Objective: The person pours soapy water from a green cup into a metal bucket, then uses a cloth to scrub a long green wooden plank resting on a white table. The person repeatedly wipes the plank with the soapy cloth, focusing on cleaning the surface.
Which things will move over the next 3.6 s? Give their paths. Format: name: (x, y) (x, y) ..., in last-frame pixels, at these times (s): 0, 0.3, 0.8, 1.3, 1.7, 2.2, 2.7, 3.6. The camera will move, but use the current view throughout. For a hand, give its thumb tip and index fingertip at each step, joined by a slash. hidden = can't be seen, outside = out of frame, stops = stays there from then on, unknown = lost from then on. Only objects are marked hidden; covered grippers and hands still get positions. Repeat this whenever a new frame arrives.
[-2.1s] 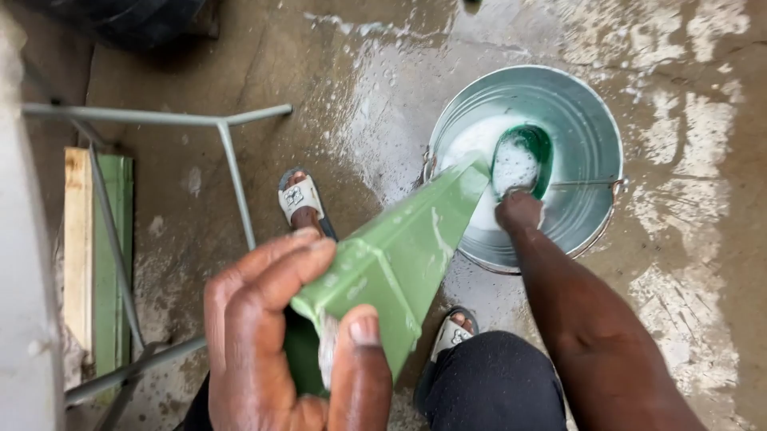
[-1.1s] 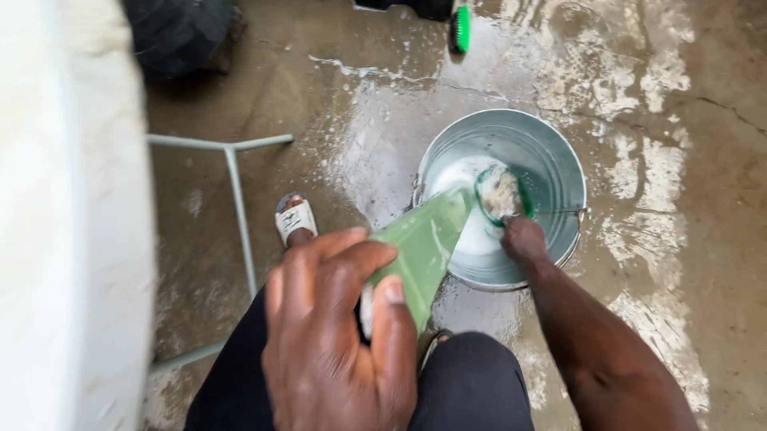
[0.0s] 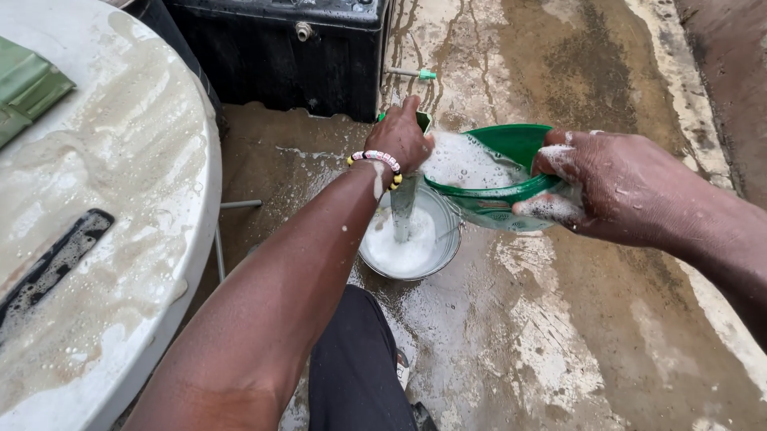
green plastic cup: (497, 176) (511, 174) (536, 155) (529, 169) (538, 189) (463, 242) (443, 226) (434, 250)
long green hollow plank: (405, 192) (408, 190) (410, 195) (419, 213) (414, 204) (366, 192) (335, 203) (328, 216)
left hand: (431, 138)/(418, 99) (428, 165)/(417, 122) (412, 180)/(437, 125) (453, 207)/(451, 171) (422, 194)/(437, 134) (350, 144)/(314, 128) (278, 173)/(241, 161) (232, 222)/(241, 229)
right hand: (522, 209)/(547, 188) (541, 194)/(554, 167) (562, 184)/(588, 149) (540, 195)/(551, 154) (538, 175)/(578, 155) (476, 257)/(478, 237) (444, 241)/(458, 236) (472, 252)/(470, 259)

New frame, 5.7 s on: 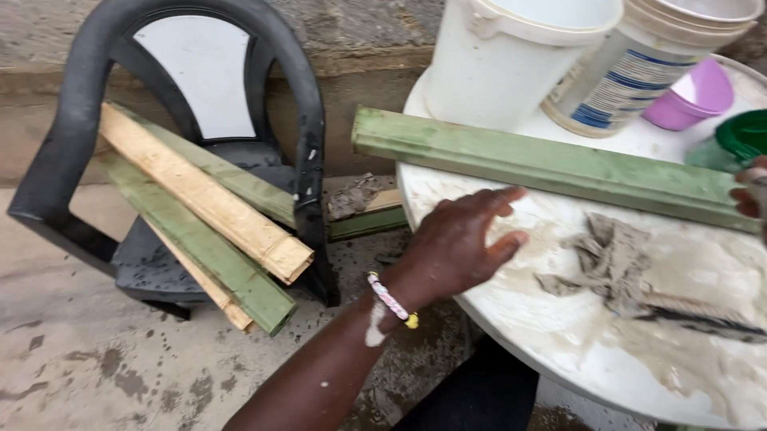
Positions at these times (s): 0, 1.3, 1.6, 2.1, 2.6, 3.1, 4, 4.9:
left hand: (518, 238)/(522, 191) (510, 256)/(518, 219) (537, 277)/(544, 233) (434, 249)/(433, 213) (515, 181)/(509, 145) (499, 163)/(507, 146) (506, 156)/(516, 132) (505, 159)/(516, 135)
right hand: (745, 169)/(747, 158) (766, 342)/outside (707, 319)/(720, 302) (660, 309)/(659, 294) (630, 251)/(658, 242) (606, 288)/(640, 253) (618, 313)/(657, 254) (617, 305)/(656, 256)

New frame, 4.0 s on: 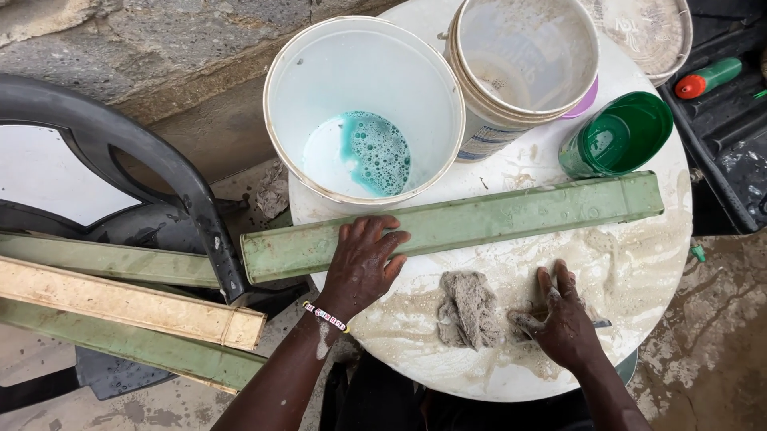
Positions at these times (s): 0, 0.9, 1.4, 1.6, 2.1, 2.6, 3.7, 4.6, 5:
grey soapy cloth: (467, 309) (467, 309) (467, 309) (467, 309) (467, 309) (467, 309) (467, 309) (467, 309) (464, 324)
left hand: (402, 258)/(405, 239) (402, 260)/(406, 239) (402, 259)/(406, 240) (402, 260)/(406, 241) (402, 258)/(407, 239) (399, 257)/(402, 239) (407, 257)/(409, 238) (408, 260)/(409, 234) (413, 281)/(414, 251)
right hand: (517, 322)/(544, 267) (515, 321)/(543, 268) (517, 325)/(543, 269) (515, 320)/(544, 270) (518, 323)/(546, 271) (522, 326)/(546, 270) (519, 325)/(544, 269) (525, 300)/(539, 268) (474, 334)/(448, 307)

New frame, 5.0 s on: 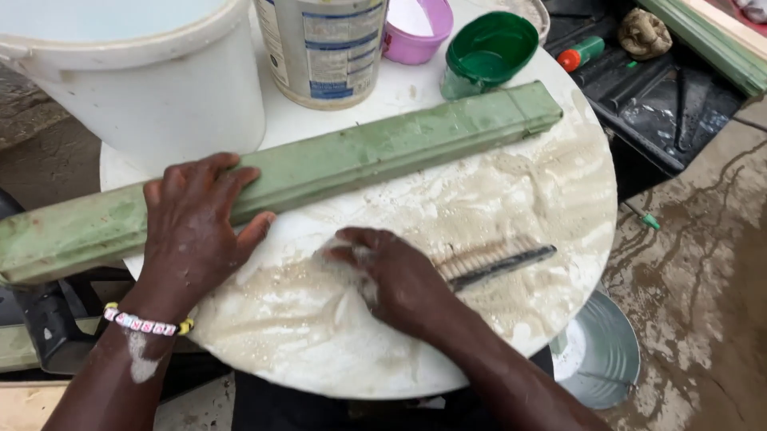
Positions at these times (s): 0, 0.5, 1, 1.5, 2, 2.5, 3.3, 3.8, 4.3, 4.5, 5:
long green hollow plank: (306, 171) (306, 171) (306, 171) (306, 171) (326, 144) (367, 215) (371, 200) (362, 210) (370, 221) (378, 213) (381, 215)
grey soapy cloth: (354, 266) (607, 218) (604, 242) (546, 255) (546, 255) (546, 255) (615, 164) (589, 124) (490, 191) (654, 152) (607, 168)
black scrub brush with pale bristles: (491, 263) (493, 243) (472, 226) (417, 178) (419, 114) (362, 129) stops
left hand: (267, 221)/(251, 173) (470, 261)/(462, 243) (453, 258)/(438, 231) (393, 185)/(392, 183) (318, 201)/(283, 122) (367, 275)/(341, 194) (251, 313)/(216, 225) (242, 321)/(219, 234) stops
right hand: (372, 277)/(329, 251) (615, 185)/(622, 158) (588, 206)/(596, 186) (440, 211)/(452, 153) (456, 137)/(445, 104) (439, 113)/(429, 95) (618, 143)/(599, 137) (591, 120)/(593, 109) (470, 186)/(485, 168) (653, 150)/(641, 155) (614, 157)/(625, 122)

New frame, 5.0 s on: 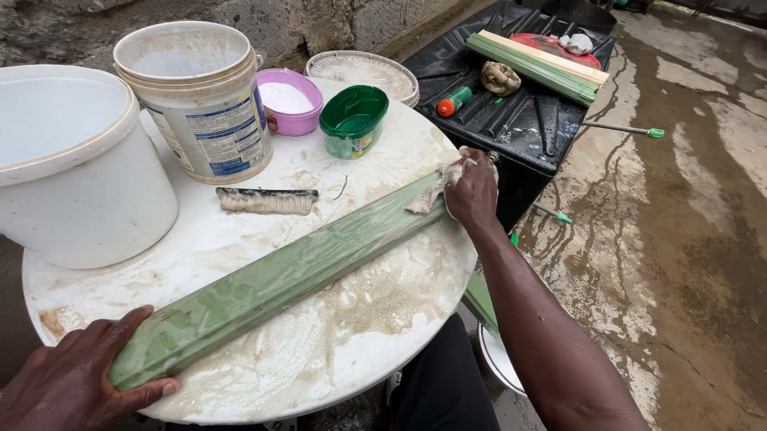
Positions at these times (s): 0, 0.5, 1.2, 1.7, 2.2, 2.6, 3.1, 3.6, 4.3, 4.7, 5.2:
long green hollow plank: (306, 266) (292, 267) (328, 249) (382, 223) (385, 219) (374, 221) (372, 227) (379, 221) (381, 221) (385, 219) (371, 226)
grey soapy cloth: (441, 186) (369, 211) (244, 293) (358, 228) (208, 318) (223, 301) (200, 323) (251, 344) (356, 231) (217, 295) (415, 177)
left hand: (174, 380)/(150, 306) (170, 384)/(144, 304) (192, 383)/(130, 333) (255, 348)/(211, 284) (234, 339)/(213, 303) (252, 345)/(210, 300) (251, 349)/(209, 300) (252, 348)/(210, 304) (254, 345)/(216, 301) (261, 346)/(219, 298) (254, 346)/(214, 297)
right hand: (459, 178)/(461, 152) (361, 209)/(362, 197) (234, 286)/(244, 269) (367, 221)/(368, 207) (223, 310)/(223, 296) (249, 290)/(243, 282) (227, 312)/(226, 304) (272, 339)/(266, 332) (365, 226)/(368, 215) (242, 307)/(233, 283) (425, 186)/(427, 168)

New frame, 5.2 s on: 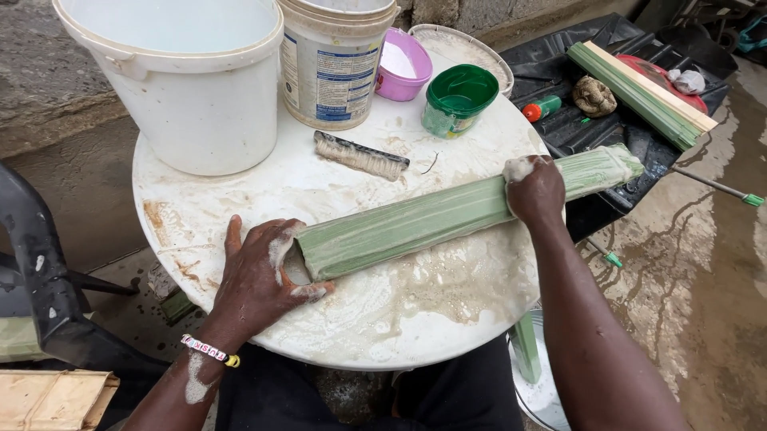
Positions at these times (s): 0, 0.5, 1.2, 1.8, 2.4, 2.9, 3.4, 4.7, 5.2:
long green hollow plank: (473, 207) (475, 209) (475, 211) (470, 214) (475, 210) (480, 204) (481, 200) (461, 205) (438, 209)
grey soapy cloth: (518, 172) (447, 198) (465, 205) (374, 212) (369, 217) (302, 252) (312, 256) (540, 165) (393, 187)
left hand: (334, 287)/(306, 231) (312, 281)/(303, 217) (314, 266)/(281, 179) (314, 279)/(300, 220) (324, 276)/(295, 247) (312, 271)/(298, 246) (312, 269)/(298, 245) (331, 281)/(298, 241) (290, 269)/(270, 210)
right hand: (516, 185)/(523, 168) (430, 194)/(438, 179) (455, 200)/(458, 198) (365, 214)/(383, 205) (364, 223)/(369, 211) (305, 254)/(303, 244) (317, 271)/(320, 262) (529, 161)/(546, 153) (389, 172)/(397, 191)

